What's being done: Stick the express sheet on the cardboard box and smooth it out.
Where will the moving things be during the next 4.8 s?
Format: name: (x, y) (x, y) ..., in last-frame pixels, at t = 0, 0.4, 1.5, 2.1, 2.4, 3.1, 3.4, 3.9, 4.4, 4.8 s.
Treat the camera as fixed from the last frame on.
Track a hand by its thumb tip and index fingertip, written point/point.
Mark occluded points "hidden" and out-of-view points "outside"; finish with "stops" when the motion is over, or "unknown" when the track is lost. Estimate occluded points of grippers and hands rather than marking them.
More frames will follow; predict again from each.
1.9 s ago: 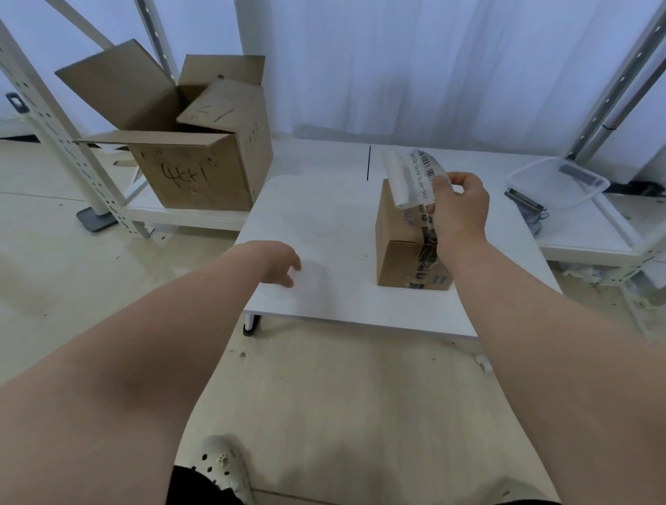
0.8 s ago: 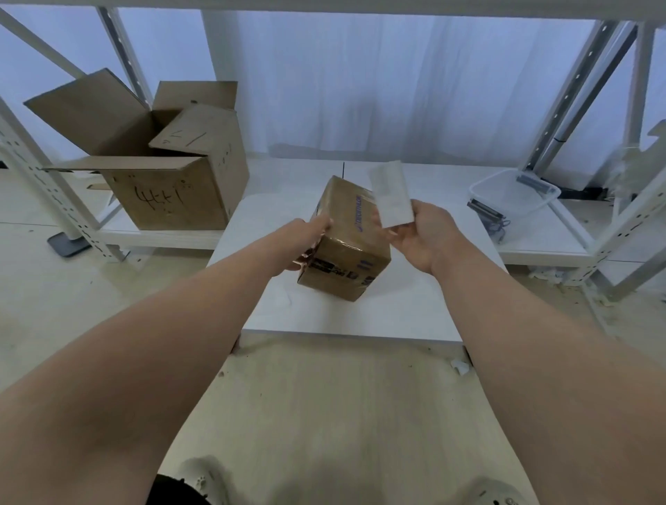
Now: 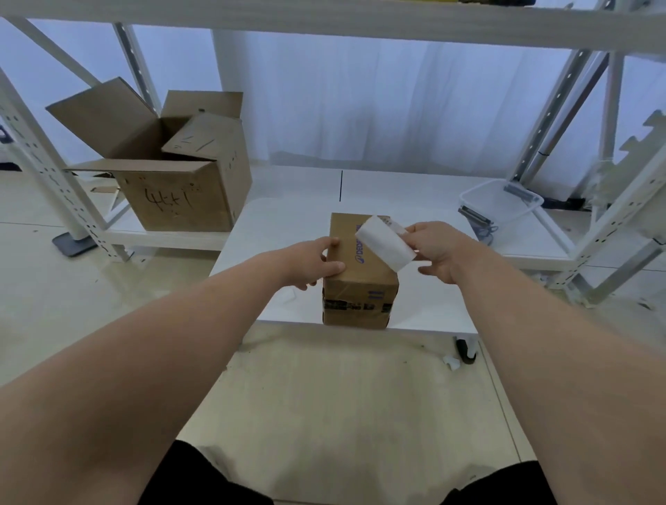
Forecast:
white printed express label: (386, 242) (384, 227) (375, 217) (372, 217) (377, 218) (390, 227) (384, 234) (363, 239) stops
left hand: (345, 264)/(338, 237) (336, 193)/(332, 204) (355, 204)/(353, 202) (357, 230)/(363, 198) (357, 237)/(361, 202) (345, 238)/(343, 224) (351, 244)/(347, 225) (349, 236)/(349, 230) (347, 226)/(348, 220) (347, 224)/(347, 215)
right hand: (392, 237)/(392, 239) (388, 230)/(394, 211) (398, 217)/(392, 202) (388, 208)/(390, 184) (383, 223)/(389, 189) (397, 231)/(410, 206) (391, 239)/(398, 213) (368, 244)/(374, 220) (370, 241)/(366, 225) (369, 241)/(366, 223)

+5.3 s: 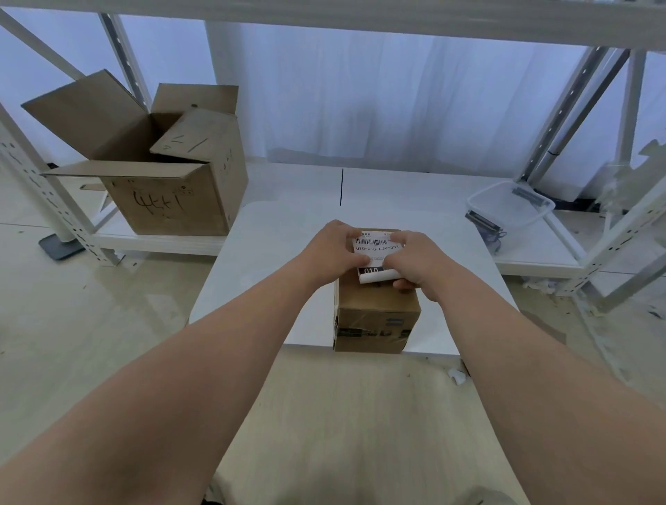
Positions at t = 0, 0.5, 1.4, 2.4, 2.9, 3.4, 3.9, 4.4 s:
left hand: (370, 257)/(359, 230) (364, 250)/(358, 230) (355, 252)/(354, 229) (355, 246)/(353, 232) (352, 247)/(352, 231) (347, 247)/(352, 231) (350, 252)/(353, 227) (361, 256)/(355, 221)
right hand: (384, 261)/(389, 232) (380, 261)/(383, 236) (387, 246)/(382, 234) (388, 249)/(384, 236) (389, 247)/(377, 235) (386, 248)/(375, 239) (386, 253)/(382, 231) (390, 253)/(385, 228)

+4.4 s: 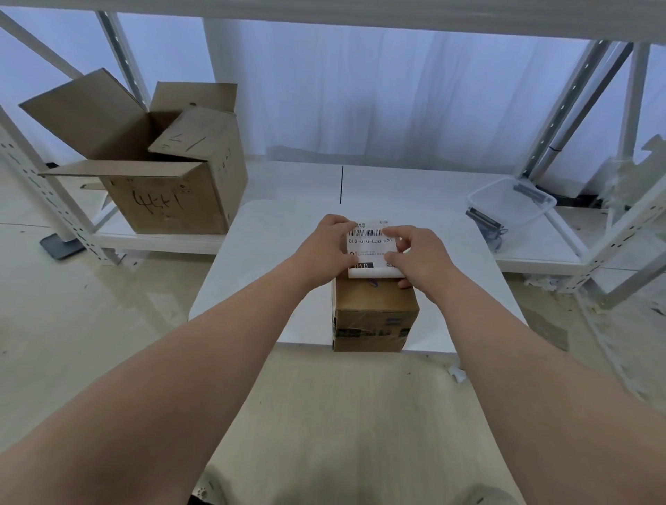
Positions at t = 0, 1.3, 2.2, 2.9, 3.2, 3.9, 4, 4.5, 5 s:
left hand: (359, 255)/(353, 219) (356, 255)/(354, 224) (355, 257)/(351, 224) (362, 252)/(353, 221) (361, 251)/(351, 220) (363, 253)/(355, 216) (364, 259)/(355, 216) (353, 255)/(350, 257) (357, 255)/(349, 255)
right hand: (389, 251)/(383, 226) (390, 254)/(399, 237) (391, 253)/(393, 239) (381, 252)/(394, 235) (378, 252)/(393, 235) (381, 252)/(404, 238) (380, 253)/(406, 238) (386, 256)/(389, 248) (386, 256)/(388, 251)

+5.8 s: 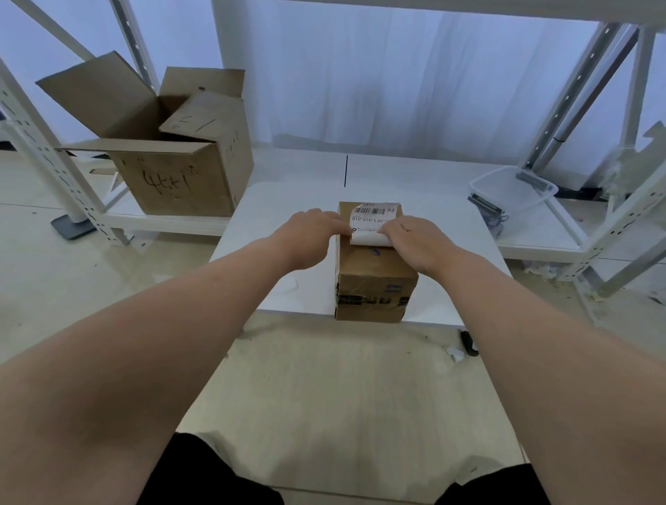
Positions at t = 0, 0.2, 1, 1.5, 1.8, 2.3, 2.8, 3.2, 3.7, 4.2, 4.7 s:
left hand: (315, 230)/(355, 225) (320, 229)/(357, 227) (316, 222)/(359, 208) (327, 219)/(351, 212) (364, 216)/(331, 207) (360, 216)/(341, 222) (357, 213)/(342, 206) (362, 216)/(345, 206) (367, 215)/(345, 198) (365, 218)/(340, 191) (375, 228)/(383, 226)
right hand: (386, 223)/(383, 244) (368, 223)/(356, 238) (384, 219)/(394, 223) (397, 214)/(408, 215) (393, 221)/(399, 214) (382, 221)/(394, 224) (378, 213)/(385, 224) (390, 226)/(393, 219) (381, 219)/(397, 217) (381, 218)/(395, 214) (384, 226)/(393, 217)

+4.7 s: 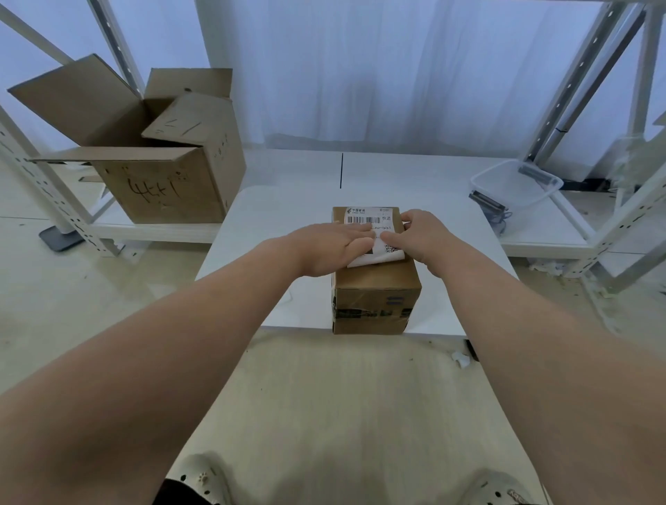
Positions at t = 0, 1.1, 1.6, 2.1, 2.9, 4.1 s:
left hand: (371, 237)/(379, 232) (350, 237)/(359, 232) (349, 228)/(355, 226) (356, 228)/(359, 227) (356, 224)/(358, 213) (361, 220)/(367, 226)
right hand: (381, 232)/(390, 221) (388, 227)/(375, 230) (396, 222)/(382, 224) (392, 223)/(379, 239) (392, 213)/(378, 239) (403, 213)/(380, 235)

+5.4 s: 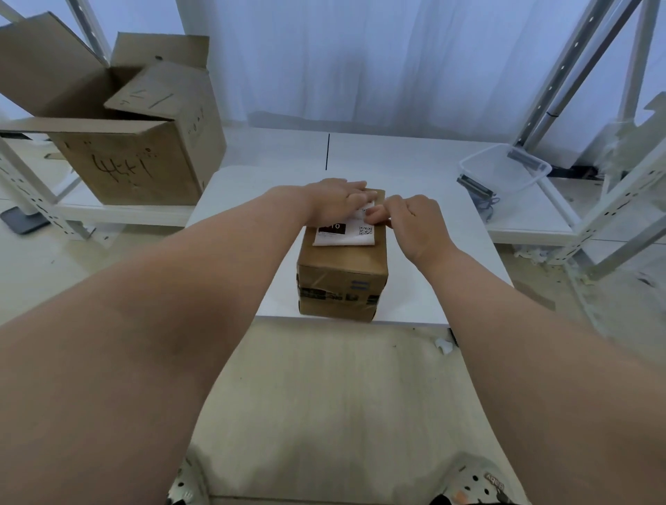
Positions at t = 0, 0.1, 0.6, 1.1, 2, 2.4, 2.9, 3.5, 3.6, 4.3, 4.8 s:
left hand: (362, 196)/(371, 187) (353, 200)/(363, 184) (351, 200)/(337, 179) (347, 188)/(332, 180) (327, 187)/(328, 178) (322, 192)/(319, 175) (301, 230)/(331, 214) (341, 264)/(340, 209) (341, 264)/(347, 214) (336, 261)/(357, 230) (325, 261)/(342, 221)
right hand: (389, 202)/(363, 220) (386, 200)/(364, 222) (345, 208)/(365, 182) (354, 182)/(357, 185) (364, 184)/(369, 180) (370, 194)/(373, 180) (361, 227)/(365, 231) (341, 219)/(334, 223) (347, 214)/(335, 224) (360, 214)/(348, 219) (371, 269)/(356, 219)

